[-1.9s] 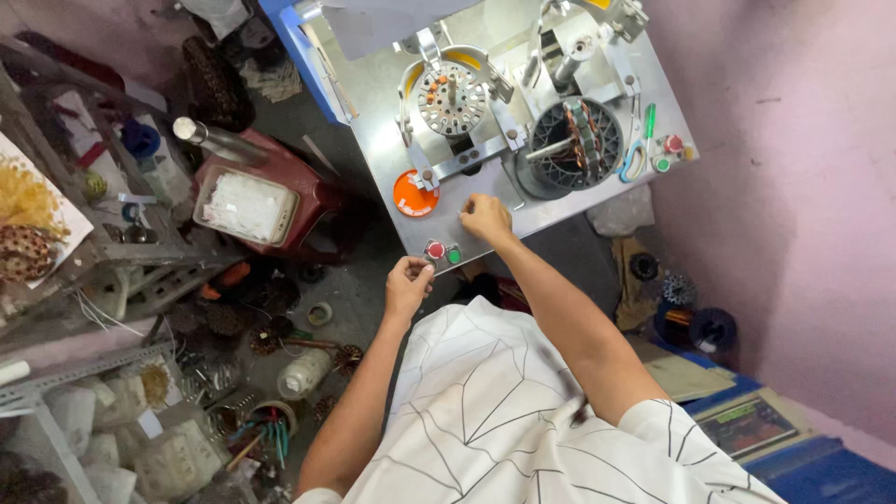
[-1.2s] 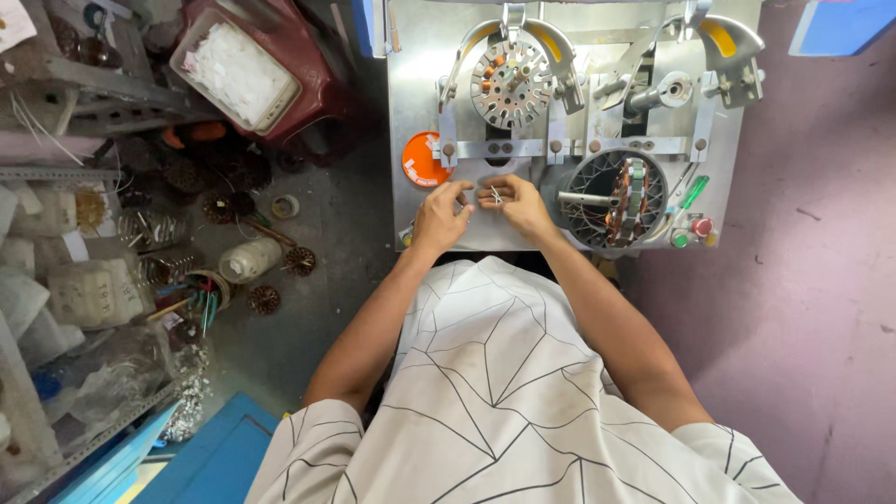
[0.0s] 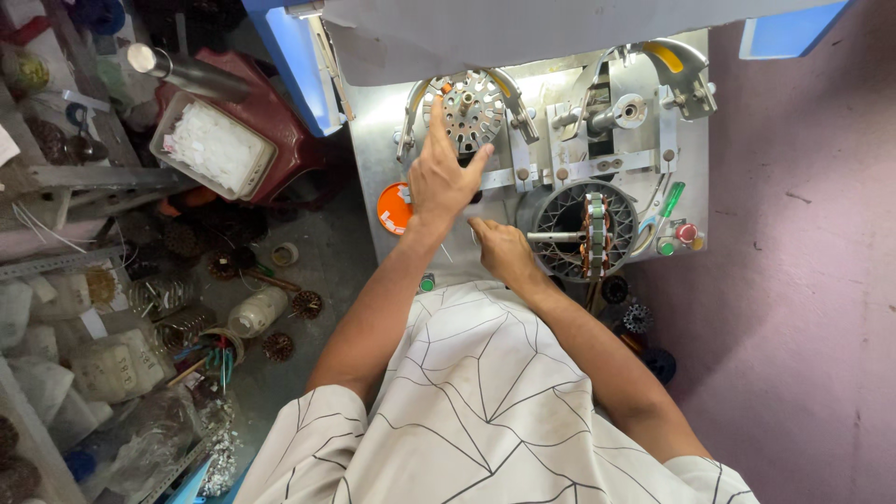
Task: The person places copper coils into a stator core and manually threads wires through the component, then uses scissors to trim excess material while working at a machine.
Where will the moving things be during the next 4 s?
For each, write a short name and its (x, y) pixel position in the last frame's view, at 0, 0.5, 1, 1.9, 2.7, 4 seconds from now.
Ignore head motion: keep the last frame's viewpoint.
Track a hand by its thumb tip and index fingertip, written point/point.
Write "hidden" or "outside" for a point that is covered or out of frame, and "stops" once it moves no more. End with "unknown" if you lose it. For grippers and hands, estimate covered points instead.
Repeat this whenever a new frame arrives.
blue-handled scissors: (654, 213) (654, 213) (654, 213) (654, 213) (638, 218) (644, 341)
small bunch of white insulation sleeves: (473, 232) (470, 235) (454, 252) (540, 298) (612, 279) (673, 293)
left hand: (490, 145)/(436, 95) (480, 134)/(437, 81) (447, 252)/(449, 246) (533, 303)/(535, 293) (600, 280)/(598, 276) (653, 286)/(655, 284)
right hand: (483, 236)/(471, 222) (480, 237)/(472, 230) (458, 252)/(459, 244) (549, 302)/(553, 293) (617, 234)/(632, 238) (611, 389)/(611, 359)

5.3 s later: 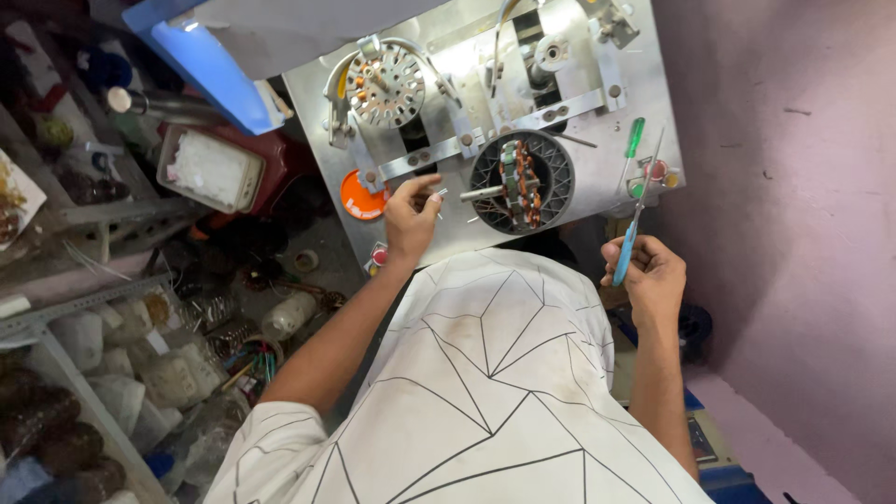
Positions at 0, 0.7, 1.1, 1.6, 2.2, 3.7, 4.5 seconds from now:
blue-handled scissors: (633, 225) (619, 230) (517, 258) (521, 260) (539, 254) (601, 167) (601, 167)
small bunch of white insulation sleeves: (440, 195) (436, 187) (451, 193) (463, 188) (495, 189) (533, 259) hidden
left hand: (439, 196)/(440, 181) (435, 187)/(434, 183) (455, 202)/(444, 197) (471, 202)/(464, 200) (493, 195)/(488, 195) (522, 271)/(518, 253) (502, 203)/(497, 195)
right hand: (604, 245)/(611, 244) (593, 262)/(604, 251) (513, 312)/(543, 287) (510, 308)/(527, 278) (523, 304)/(540, 277) (545, 257)/(553, 243) (542, 242)/(596, 177)

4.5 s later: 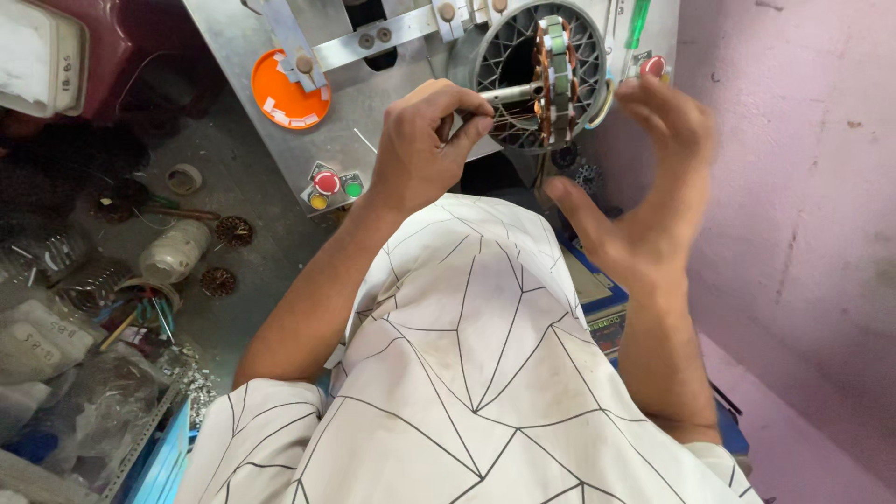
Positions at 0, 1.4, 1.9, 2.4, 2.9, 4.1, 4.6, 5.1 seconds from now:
copper-wound stator with shaft: (554, 84) (561, 66) (562, 65) (571, 52) (574, 27) (567, 58) (590, 52) (590, 52)
left hand: (487, 121)/(481, 109) (530, 91)/(521, 80) (545, 108)/(554, 64) (548, 92)/(545, 82) (558, 107)/(565, 90) (543, 140)/(548, 122) (554, 173)/(554, 147) (614, 197)/(594, 198)
right hand: (550, 181)/(651, 98) (555, 143)/(558, 150) (671, 120)/(694, 114) (562, 128)/(577, 102) (584, 93)/(579, 66) (649, 96)/(654, 95) (638, 110)/(643, 111) (641, 119)/(660, 119)

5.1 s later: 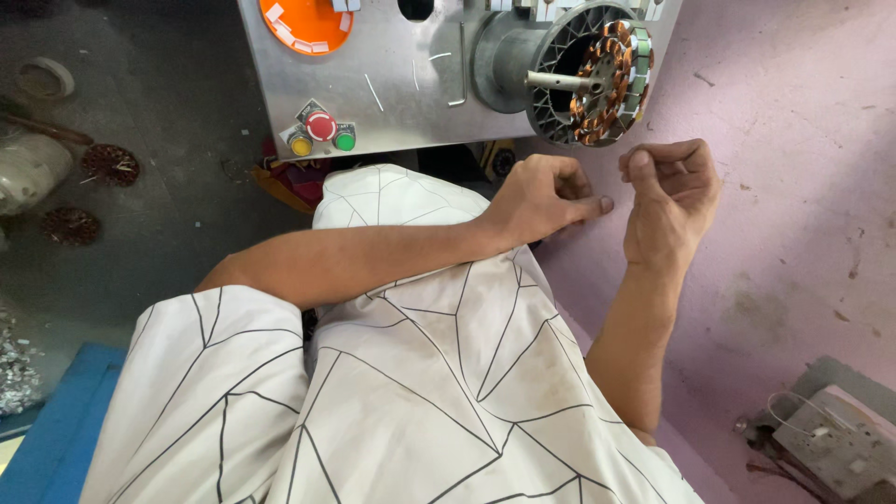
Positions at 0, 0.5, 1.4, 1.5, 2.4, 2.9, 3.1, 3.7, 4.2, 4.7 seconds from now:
copper-wound stator with shaft: (613, 83) (612, 87) (603, 112) (601, 107) (608, 93) (611, 90) (604, 94) (572, 106) (566, 111) (564, 113)
left hand: (606, 209)/(583, 208) (582, 106)/(580, 97) (615, 114)/(626, 54) (618, 117)/(623, 66) (575, 102)/(579, 91) (595, 98)/(602, 85) (594, 103)/(600, 84) (569, 116)/(571, 86) (563, 124)/(560, 90) (370, 125)/(350, 113)
right hand: (638, 150)/(654, 153) (689, 131)/(694, 136) (637, 98)/(640, 78) (621, 101)/(636, 87) (679, 99)/(689, 100) (659, 110)/(678, 106) (641, 106)/(647, 97) (610, 124)/(622, 110) (606, 129)/(624, 112) (638, 135)/(655, 128)

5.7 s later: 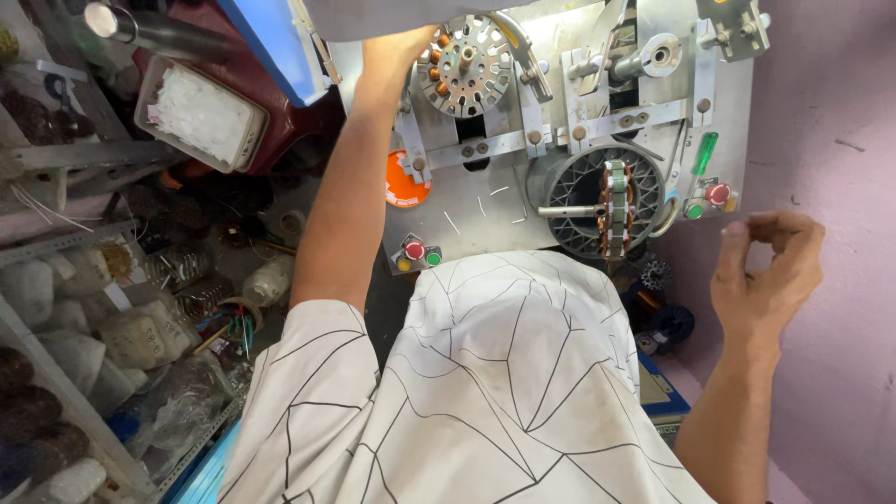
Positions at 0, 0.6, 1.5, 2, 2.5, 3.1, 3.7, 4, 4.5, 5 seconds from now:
partly wound slotted stator core: (465, 67) (465, 67) (482, 50) (491, 47) (451, 93) (433, 97) (433, 97) (433, 97) (420, 82) (421, 89)
left hand: outside outside outside outside (406, 260)/(381, 249) (417, 271)/(403, 253) (412, 263)/(401, 248) (411, 260)/(400, 241) (484, 108)/(374, 85) (477, 100)/(370, 69)
right hand: (744, 234)/(761, 238) (584, 285)/(589, 290) (418, 79)/(484, 57) (423, 82)/(487, 60) (423, 134)/(483, 94) (449, 295)/(464, 229) (557, 359)/(567, 316) (649, 368)/(673, 329) (698, 354)/(725, 332) (748, 348)/(789, 333)

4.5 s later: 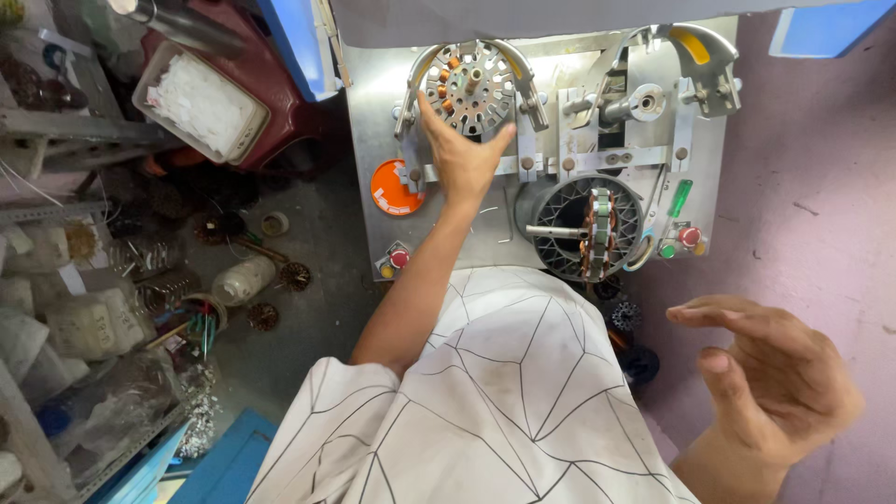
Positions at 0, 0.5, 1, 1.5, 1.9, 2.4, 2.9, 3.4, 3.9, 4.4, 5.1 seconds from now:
copper-wound stator with shaft: (598, 234) (598, 234) (598, 234) (563, 235) (555, 229) (552, 227) (542, 228) (585, 222) (583, 223) (553, 218) (516, 219)
left hand: (512, 126)/(415, 92) (508, 118)/(416, 77) (474, 131)/(407, 96) (571, 244)/(566, 226) (600, 264)/(606, 237) (586, 246)/(598, 237) (532, 238)/(542, 212) (557, 241)/(566, 236) (563, 247)/(562, 238) (550, 236)/(543, 215) (524, 243)/(523, 219)
right hand: (712, 344)/(736, 327) (752, 348)/(787, 338) (738, 464)/(781, 417) (671, 295)/(706, 268) (633, 272)/(645, 265) (650, 261)/(658, 264) (675, 259)/(685, 266) (601, 259)/(600, 241) (594, 252)/(597, 242) (595, 243)/(611, 225) (694, 273)/(705, 266)

